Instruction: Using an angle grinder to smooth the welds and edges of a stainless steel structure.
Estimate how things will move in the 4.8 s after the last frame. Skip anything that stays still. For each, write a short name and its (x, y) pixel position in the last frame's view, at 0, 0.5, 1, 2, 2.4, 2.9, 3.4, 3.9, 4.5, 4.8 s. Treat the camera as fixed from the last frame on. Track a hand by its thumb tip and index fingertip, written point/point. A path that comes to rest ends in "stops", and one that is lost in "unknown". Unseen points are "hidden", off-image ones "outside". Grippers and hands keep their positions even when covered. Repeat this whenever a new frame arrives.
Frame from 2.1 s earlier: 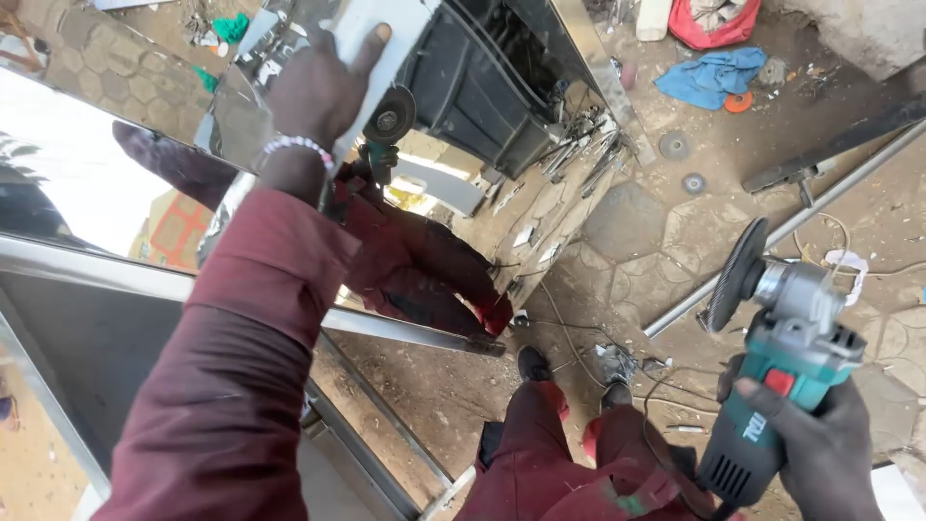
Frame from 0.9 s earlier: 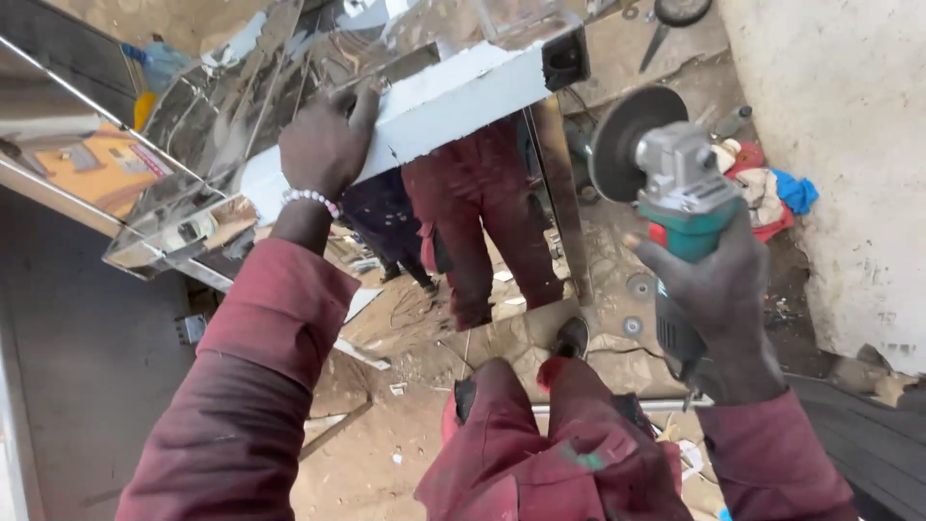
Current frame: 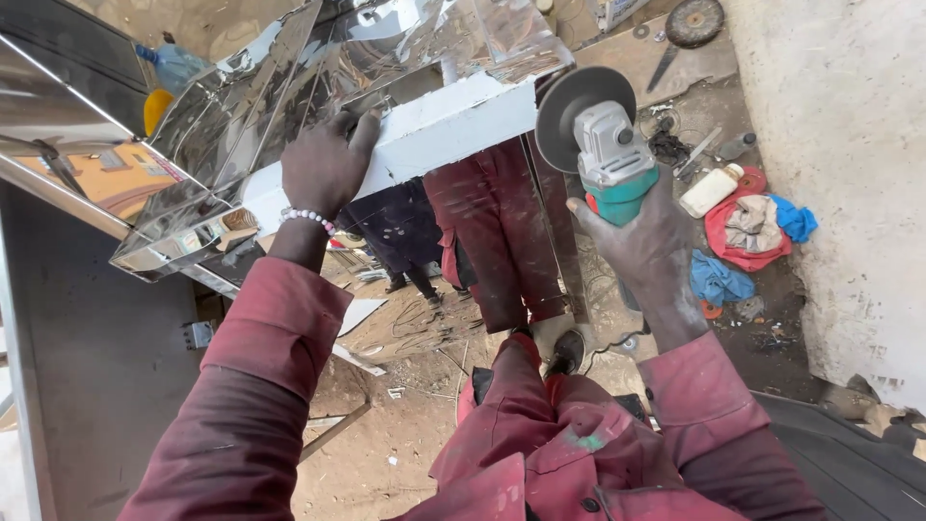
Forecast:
teal angle grinder with black disc: (616, 174) (604, 165) (609, 165) (597, 153) (606, 188) (575, 131) (560, 131) (575, 103) (568, 126) (552, 140)
mirror-finish stainless steel structure: (379, 174) (371, 166) (366, 160) (364, 146) (371, 143) (380, 131) stops
left hand: (383, 117)/(366, 135) (375, 109)/(361, 132) (369, 101)/(358, 122) (365, 88)/(357, 106) (352, 72)/(349, 77) (334, 59)/(331, 90) (331, 49)/(332, 83) stops
right hand: (577, 207)/(645, 170) (567, 200)/(639, 159) (565, 197)/(640, 161) (551, 182)/(627, 153) (562, 207)/(633, 170) (540, 168)/(615, 125) (527, 168)/(603, 125) (539, 145)/(608, 110) (534, 168)/(597, 131) (515, 175)/(584, 139)

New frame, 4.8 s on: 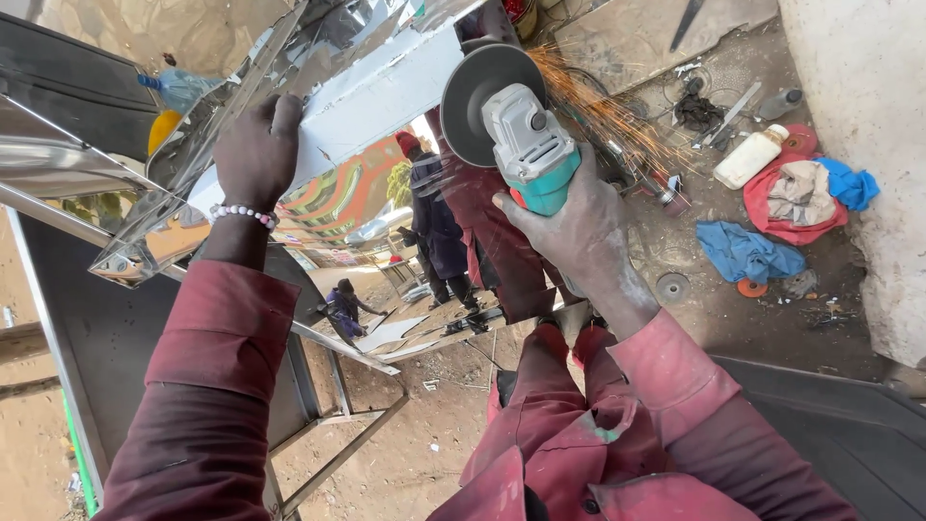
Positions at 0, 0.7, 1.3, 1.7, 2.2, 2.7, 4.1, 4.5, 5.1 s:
teal angle grinder with black disc: (535, 156) (541, 155) (547, 111) (671, 204) (658, 237) (668, 154) (642, 117) (649, 111) (638, 114)
mirror-finish stainless steel structure: (359, 159) (362, 160) (366, 162) (381, 153) (385, 155) (409, 140) (407, 151) (408, 145) (408, 140)
left hand: (287, 97)/(301, 115) (300, 100)/(304, 119) (295, 101)/(304, 112) (302, 118)/(311, 131) (317, 99)/(331, 109) (317, 130)/(327, 119) (312, 132)/(331, 128) (316, 131)/(332, 125) (318, 126)/(331, 121)
right hand: (496, 200)/(572, 148) (506, 194)/(580, 147) (503, 162)/(588, 94) (636, 210)/(651, 189) (631, 230)/(632, 211) (637, 155)/(638, 158) (613, 131)/(615, 131) (620, 120)/(589, 107) (611, 134)/(617, 133)

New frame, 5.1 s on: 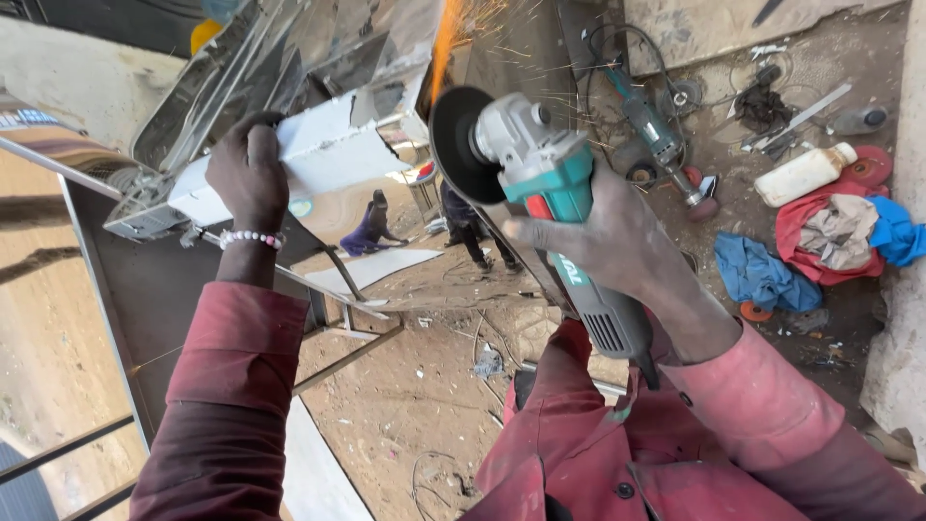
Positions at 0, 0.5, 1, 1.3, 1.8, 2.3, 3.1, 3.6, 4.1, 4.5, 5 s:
teal angle grinder with black disc: (554, 203) (558, 205) (553, 199) (551, 197) (547, 198) (525, 136) (512, 146) (507, 160) (575, 250) (567, 238) (557, 249)
mirror-finish stainless steel structure: (366, 148) (365, 147) (364, 147) (363, 149) (360, 149) (362, 148) (372, 151) (373, 158) (362, 168) (369, 168) (370, 173)
left hand: (266, 135)/(290, 120) (263, 140)/(292, 125) (261, 139)/(290, 124) (264, 138)/(290, 123) (263, 142)/(290, 125) (273, 147)/(288, 119) (265, 154)/(284, 132) (268, 165)/(283, 141) (276, 159)/(292, 132) (277, 159)/(294, 134) (279, 173)/(295, 143)
right hand: (508, 229)/(543, 207) (515, 230)/(538, 196) (510, 223)/(540, 193) (509, 221)/(521, 196) (507, 234)/(526, 195) (487, 165)/(520, 134) (478, 196)/(527, 150) (471, 209)/(519, 148) (547, 280)/(565, 221) (534, 271)/(556, 220) (517, 282)/(534, 232)

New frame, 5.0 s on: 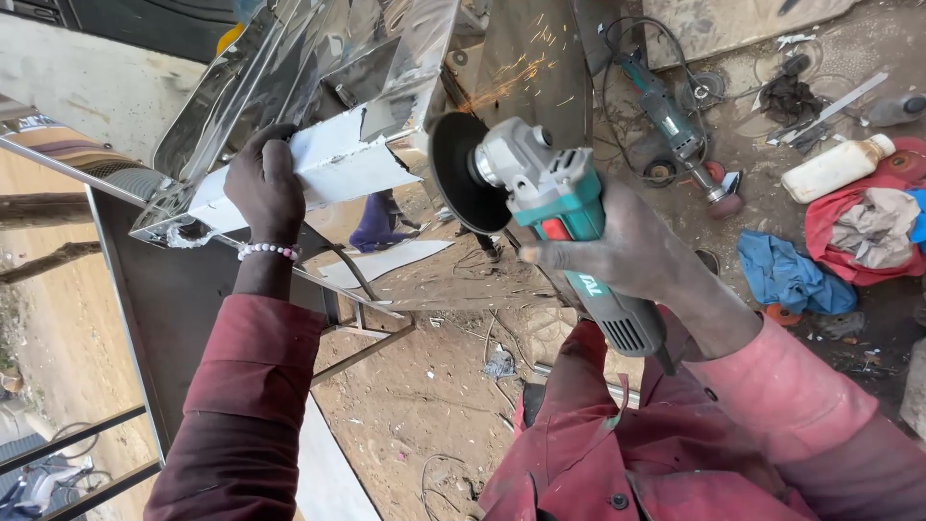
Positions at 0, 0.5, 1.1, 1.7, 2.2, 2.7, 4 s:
teal angle grinder with black disc: (564, 224) (570, 179) (541, 143) (537, 144) (534, 138) (535, 147) (531, 135)
mirror-finish stainless steel structure: (376, 155) (389, 161) (387, 170) (386, 174) (385, 171) (386, 165) (385, 149)
left hand: (283, 151)/(301, 124) (291, 173)/(304, 144) (287, 186)/(310, 163) (289, 194)/(313, 171) (289, 193)/(314, 170) (292, 190)/(309, 161) (283, 174)/(300, 148)
right hand: (520, 257)/(541, 209) (532, 202)/(575, 173) (500, 164)/(541, 157) (494, 167)/(543, 173) (491, 162)/(531, 163) (498, 161)/(537, 135) (498, 148)/(538, 123)

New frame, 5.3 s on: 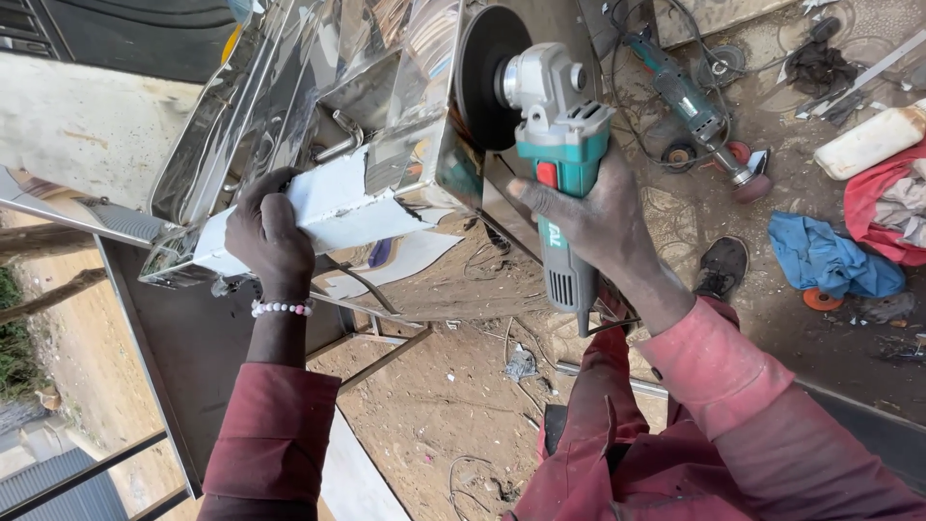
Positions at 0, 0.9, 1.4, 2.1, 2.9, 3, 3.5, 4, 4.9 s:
teal angle grinder with black disc: (558, 162) (618, 212) (619, 216) (622, 210) (616, 206) (601, 189) (618, 214) (624, 197) (605, 162)
right hand: (517, 180)/(560, 148) (589, 237)/(593, 201) (595, 255)/(600, 206) (598, 251)/(600, 199) (589, 250)/(609, 225) (570, 236)/(598, 207) (595, 251)/(601, 214) (594, 225)/(598, 200) (560, 201)/(583, 152)

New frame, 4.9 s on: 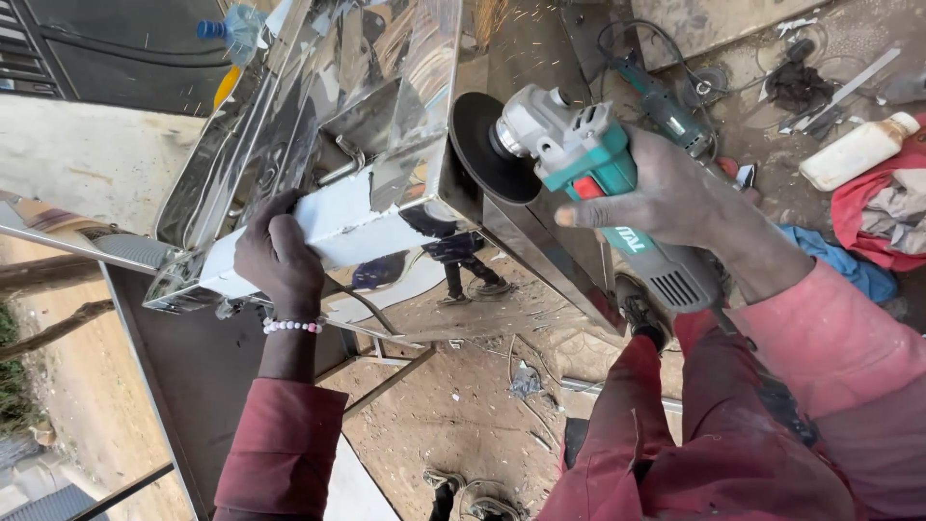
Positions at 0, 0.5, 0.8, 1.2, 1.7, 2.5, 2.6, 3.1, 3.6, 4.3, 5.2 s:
teal angle grinder with black disc: (596, 177) (562, 158) (555, 152) (547, 151) (542, 144) (556, 179) (560, 177) (562, 192) (556, 173) stops
left hand: (290, 225)/(307, 192) (286, 225)/(307, 192) (279, 224)/(302, 190) (280, 221)/(308, 190) (277, 221)/(298, 188) (270, 220)/(293, 187) stops
right hand: (556, 214)/(575, 169) (506, 188)/(547, 136) (513, 184)/(542, 122) (506, 177)/(528, 143) (500, 173)/(531, 142) (515, 208)/(552, 168) (520, 204)/(546, 172) (523, 215)/(544, 176) (519, 202)/(535, 160) (519, 201)/(543, 173) (513, 201)/(539, 176)

